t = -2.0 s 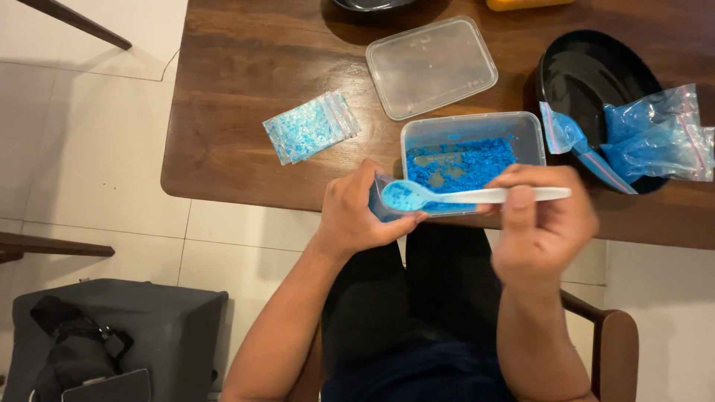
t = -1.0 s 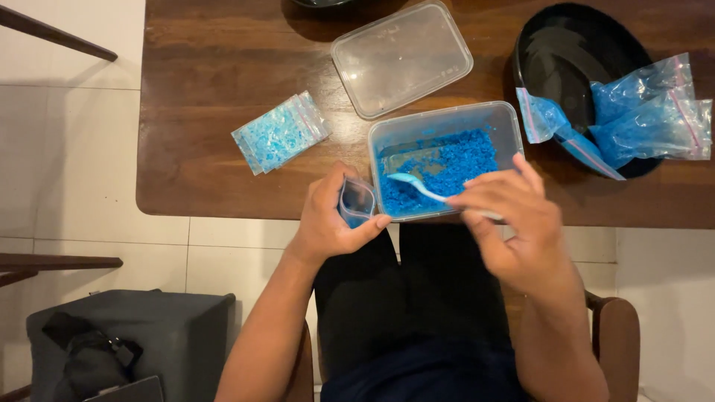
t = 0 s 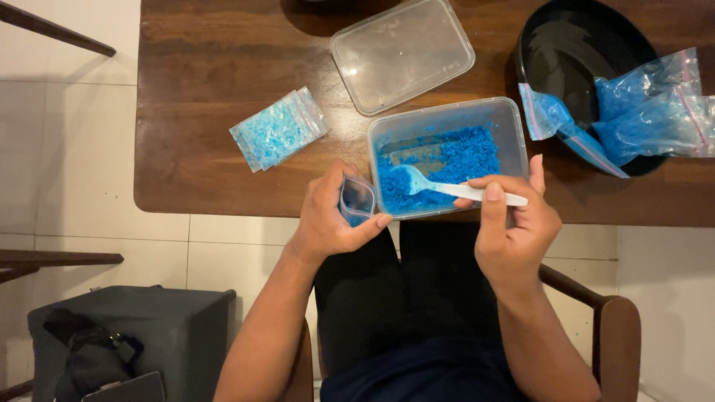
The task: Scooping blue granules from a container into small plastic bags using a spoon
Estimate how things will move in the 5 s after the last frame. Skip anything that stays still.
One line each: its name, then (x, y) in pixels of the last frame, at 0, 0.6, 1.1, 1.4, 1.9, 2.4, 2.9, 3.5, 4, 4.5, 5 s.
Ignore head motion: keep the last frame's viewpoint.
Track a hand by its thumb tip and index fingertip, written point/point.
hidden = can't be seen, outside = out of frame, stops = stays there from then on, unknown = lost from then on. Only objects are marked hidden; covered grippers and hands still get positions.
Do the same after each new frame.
white plastic spoon: (458, 190) (475, 184) (431, 215) (415, 226) (399, 233) (465, 196) (450, 178) (440, 199) (458, 173) (469, 174) (457, 193)
right hand: (491, 183)/(471, 189) (527, 181)/(497, 184) (478, 215)/(455, 221) (451, 225)/(431, 230) (425, 261)/(405, 242) (535, 190)/(512, 190) (477, 189)/(464, 193) (472, 195)/(455, 201) (486, 165)/(463, 173) (495, 171)/(475, 173) (482, 181)/(464, 192)

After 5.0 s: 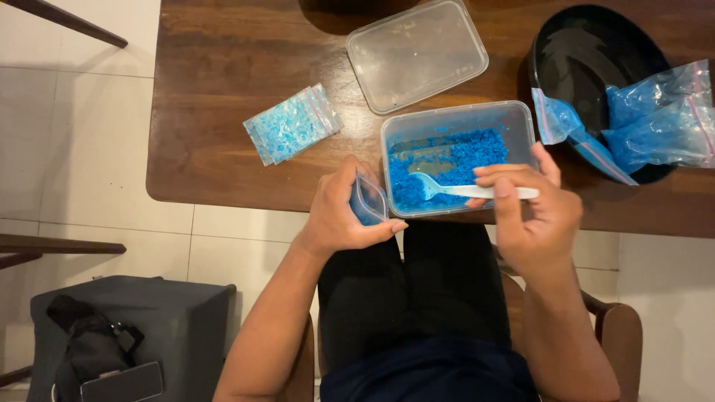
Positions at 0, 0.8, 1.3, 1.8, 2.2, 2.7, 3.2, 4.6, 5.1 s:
white plastic spoon: (469, 191) (482, 180) (473, 197) (406, 232) (418, 230) (456, 175) (439, 190) (446, 197) (481, 182)
right hand: (495, 180)/(476, 191) (525, 164)/(498, 170) (534, 183)/(502, 194) (417, 257)/(398, 246) (453, 251)/(425, 233) (480, 184)/(468, 187) (455, 205)/(445, 202) (468, 204)/(455, 203) (504, 191)/(484, 188)

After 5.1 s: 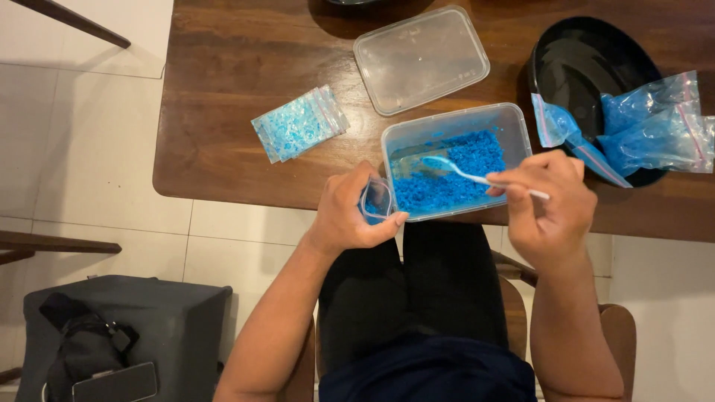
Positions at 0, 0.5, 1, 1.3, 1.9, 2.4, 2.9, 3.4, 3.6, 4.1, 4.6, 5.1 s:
white plastic spoon: (483, 180) (470, 188) (469, 186) (465, 176) (491, 164) (472, 177) (394, 225) (418, 229) (421, 224) (509, 196) (552, 212) (452, 180)
small open zip bag of blue granules: (377, 201) (377, 201) (376, 201) (376, 201) (368, 195) (369, 198) (368, 198) (370, 200) (373, 201) (357, 186) (333, 219) (360, 172)
left hand: (408, 217)/(377, 196) (408, 217)/(376, 196) (410, 217)/(378, 195) (409, 218)/(377, 195) (399, 212)/(369, 192) (405, 215)/(371, 193) (405, 214)/(369, 192) (407, 216)/(370, 191) (411, 216)/(373, 192) (395, 195)/(362, 174) (332, 186)/(341, 178) (392, 184)/(366, 154)
right hand: (505, 188)/(485, 185) (503, 167)/(478, 185) (500, 163)/(476, 185) (486, 146)/(464, 170) (543, 132)/(510, 151) (535, 150)/(497, 165) (412, 234)/(394, 228) (433, 246)/(409, 231) (449, 231)/(421, 223) (572, 190)/(539, 194) (622, 218)/(576, 205) (476, 200)/(453, 186)

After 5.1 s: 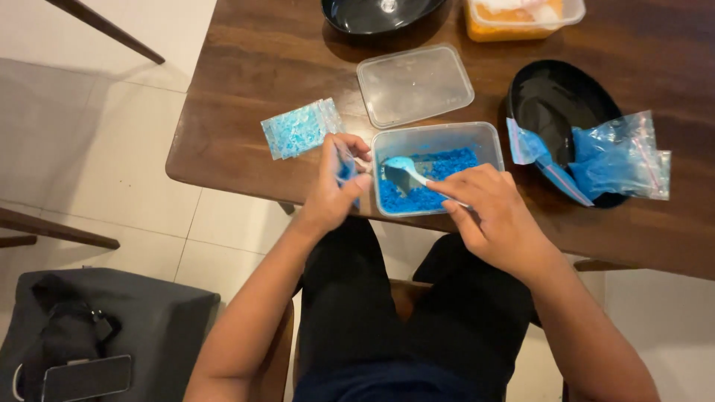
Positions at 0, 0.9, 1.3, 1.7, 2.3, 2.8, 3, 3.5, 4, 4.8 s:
white plastic spoon: (427, 182) (457, 184) (444, 197) (461, 211) (481, 201) (447, 192) (452, 201) (483, 179) (451, 189) (459, 200)
small open zip bag of blue granules: (347, 170) (369, 200) (368, 203) (372, 210) (372, 211) (372, 206) (373, 206) (374, 215) (376, 218) (376, 212)
clear plastic container of blue granules: (438, 168) (444, 177) (444, 181) (448, 188) stops
left hand: (374, 181)/(355, 156) (412, 228)/(386, 161) (411, 231)/(384, 164) (409, 235)/(381, 189) (412, 231)/(372, 190) (412, 229)/(374, 188) (415, 228)/(376, 184) (416, 234)/(377, 189) (417, 236)/(375, 193) (416, 238)/(392, 160)
right hand: (446, 201)/(428, 188) (491, 197)/(469, 194) (481, 220)/(457, 215) (498, 216)/(473, 221) (511, 200)/(488, 210) (480, 212)/(455, 211) (482, 215)/(459, 216) (506, 196)/(488, 190) (481, 214)/(461, 204) (491, 190)/(471, 198)

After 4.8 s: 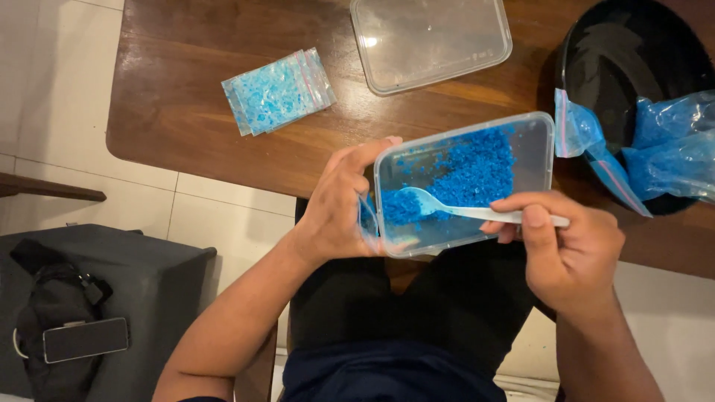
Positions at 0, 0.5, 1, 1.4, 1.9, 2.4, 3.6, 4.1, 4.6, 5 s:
white plastic spoon: (476, 212) (475, 205) (509, 177) (568, 174) (626, 185) (551, 226) (619, 201) (619, 200) (631, 194) (595, 191)
small open zip bag of blue granules: (369, 218) (368, 189) (329, 173) (415, 147) (457, 159) (465, 169) (459, 176) (452, 166) (436, 167) (395, 162)
clear plastic container of blue granules: (464, 183) (464, 168) (463, 162) stops
left hand: (417, 248)/(391, 151) (416, 229)/(391, 123) (370, 196)/(330, 150) (471, 187)/(427, 106) (501, 202)/(452, 147) (492, 209)/(455, 154) (492, 222)/(453, 164) (477, 202)/(436, 156) (479, 214)/(437, 155) (455, 219)/(405, 153)
right hand: (523, 208)/(493, 208) (528, 193)/(498, 197) (573, 172)/(535, 175) (661, 172)/(610, 168) outside/(683, 194) (612, 259)/(558, 224) outside/(694, 221) outside/(689, 216) outside/(700, 206) (679, 205)/(629, 189)

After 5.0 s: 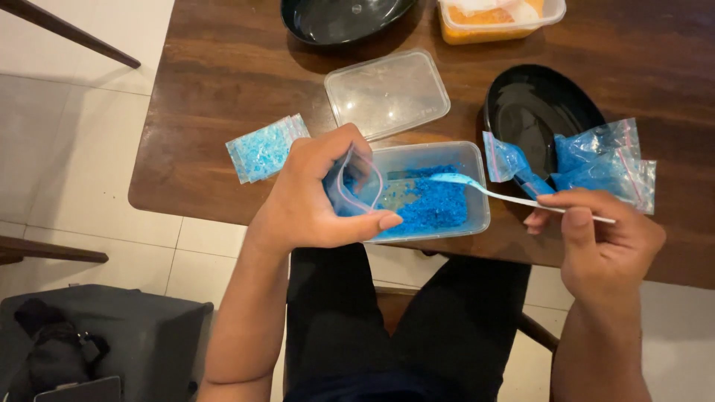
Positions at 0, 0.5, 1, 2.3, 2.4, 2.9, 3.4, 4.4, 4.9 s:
white plastic spoon: (521, 201) (454, 209) (414, 224) (430, 221) (444, 210) (505, 193) (469, 226) (489, 208) (514, 196)
small open zip bag of blue granules: (354, 182) (342, 183) (334, 186) (360, 173) (362, 164) (385, 183) (400, 198) (389, 193) (305, 175)
left hand: (400, 219)/(362, 176) (385, 214)/(350, 178) (378, 218)/(344, 179) (391, 204)/(354, 176) (396, 199)/(358, 169) (420, 216)/(376, 183) (428, 226)/(393, 192) (423, 229)/(379, 190) (328, 192)/(323, 163)
right hand: (574, 204)/(548, 199) (493, 214)/(469, 206) (443, 237)/(421, 228) (472, 203)/(450, 213) (486, 196)/(460, 206) (577, 195)/(544, 197) (519, 241)/(497, 225) (566, 228)/(544, 224) (583, 190)/(550, 191)

